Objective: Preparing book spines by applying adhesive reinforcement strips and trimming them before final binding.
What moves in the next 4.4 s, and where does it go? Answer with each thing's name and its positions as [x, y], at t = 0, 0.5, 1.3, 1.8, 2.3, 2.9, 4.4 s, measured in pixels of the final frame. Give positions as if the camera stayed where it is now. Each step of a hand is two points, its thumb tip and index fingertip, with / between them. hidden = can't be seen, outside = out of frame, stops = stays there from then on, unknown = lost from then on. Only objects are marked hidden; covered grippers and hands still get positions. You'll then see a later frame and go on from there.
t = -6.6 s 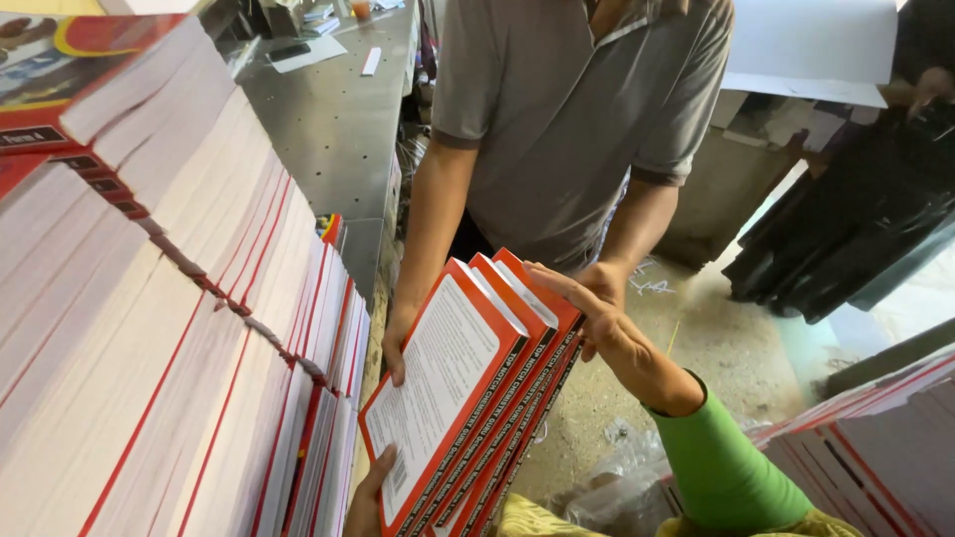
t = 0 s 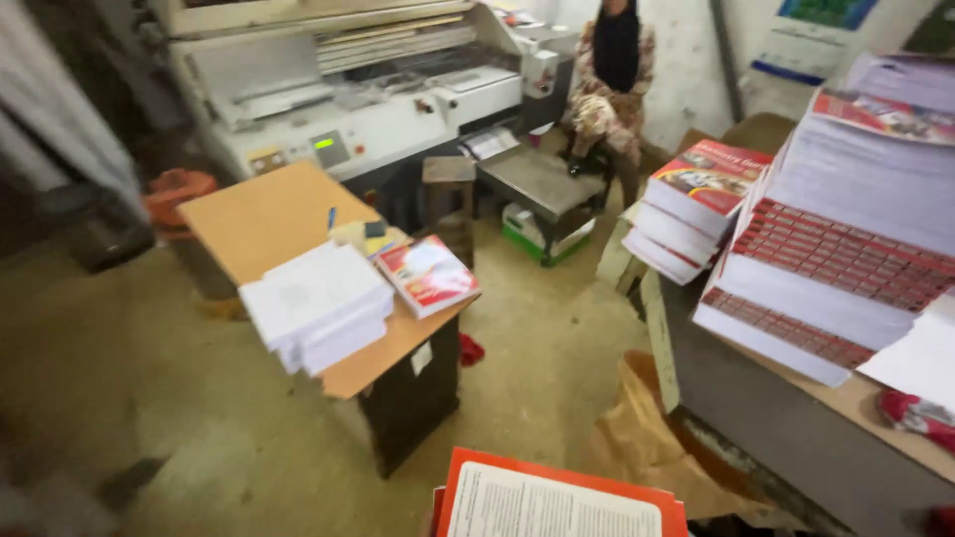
stack of orange-covered books: hidden hidden [508, 196] [481, 167] [470, 142] [429, 127] [271, 166]

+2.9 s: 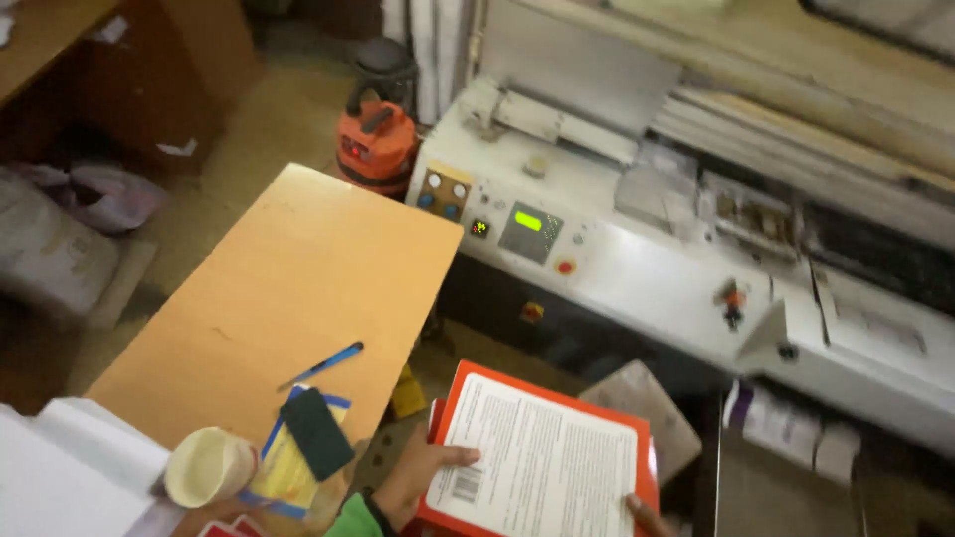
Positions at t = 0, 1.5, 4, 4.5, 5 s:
stack of orange-covered books: [540, 459] [360, 236] stops
left hand: [481, 454]/[460, 430] [329, 223]/[307, 247] unknown
right hand: [629, 494]/[595, 482] [381, 178]/[390, 194] unknown

